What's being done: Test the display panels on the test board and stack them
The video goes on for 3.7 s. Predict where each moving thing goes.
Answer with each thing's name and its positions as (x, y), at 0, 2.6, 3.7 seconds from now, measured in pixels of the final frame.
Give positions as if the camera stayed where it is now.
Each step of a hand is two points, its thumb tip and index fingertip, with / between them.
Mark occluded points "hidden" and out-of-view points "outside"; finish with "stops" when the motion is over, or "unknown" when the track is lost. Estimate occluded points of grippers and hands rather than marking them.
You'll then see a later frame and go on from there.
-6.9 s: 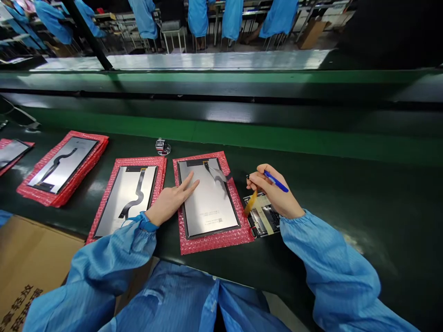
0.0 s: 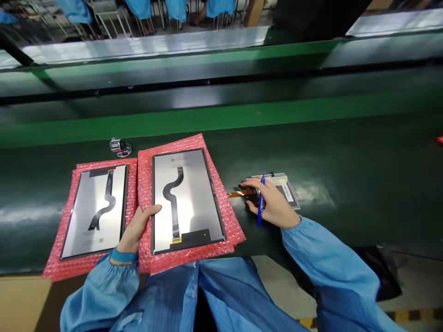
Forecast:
blue marker pen: (261, 200) (324, 203) (228, 224)
display panel with black flex cable: (186, 199) (193, 192) (193, 192)
red bubble wrap sleeve: (187, 203) (194, 186) (194, 186)
test board with orange ribbon cable: (278, 192) (269, 195) (269, 195)
right hand: (250, 198)/(243, 183) (316, 171)/(287, 156) (196, 209)/(206, 222)

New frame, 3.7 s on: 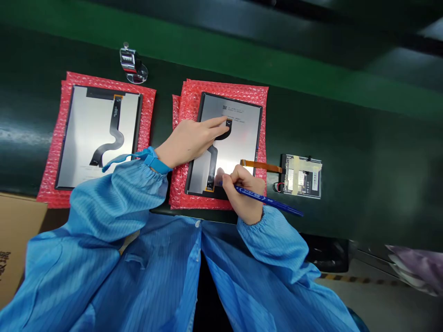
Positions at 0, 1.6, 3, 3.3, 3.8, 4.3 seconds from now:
blue marker pen: (267, 200) (311, 156) (301, 158) (299, 159) (296, 161) (284, 201)
display panel with black flex cable: (225, 148) (251, 161) (236, 144) (236, 144) (236, 144) (225, 154)
test board with orange ribbon cable: (300, 176) (323, 165) (311, 153) (312, 152) (312, 149) (297, 158)
left hand: (210, 136)/(227, 131) (245, 113)/(253, 135) (254, 146)/(254, 154) (253, 146)/(252, 155) (257, 152)/(249, 166) (213, 118)/(194, 119)
right hand: (225, 174)/(235, 190) (297, 126)/(292, 136) (263, 140)/(279, 144) (262, 141)/(277, 146) (259, 148)/(279, 155) (277, 177)/(274, 157)

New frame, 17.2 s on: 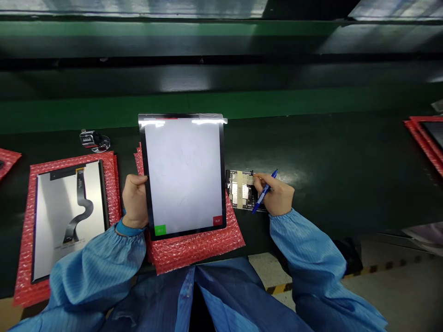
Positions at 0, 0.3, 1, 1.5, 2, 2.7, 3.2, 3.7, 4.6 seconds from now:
blue marker pen: (265, 191) (270, 199) (236, 160) (208, 134) (241, 188) (232, 198) (241, 190) (240, 186) hidden
display panel with black flex cable: (185, 175) (185, 183) (184, 203) (183, 205) (183, 205) (183, 205) (183, 205) (182, 205) (188, 191)
test board with orange ribbon cable: (245, 191) (245, 191) (245, 191) (245, 191) (242, 200) (256, 188) (235, 196) (234, 196) (238, 195)
right hand: (257, 177)/(252, 175) (245, 179)/(240, 174) (220, 159)/(224, 156) (200, 130)/(193, 121) (214, 192)/(223, 174) (207, 189)/(224, 187) (212, 182)/(230, 177) (215, 179)/(230, 175) unknown

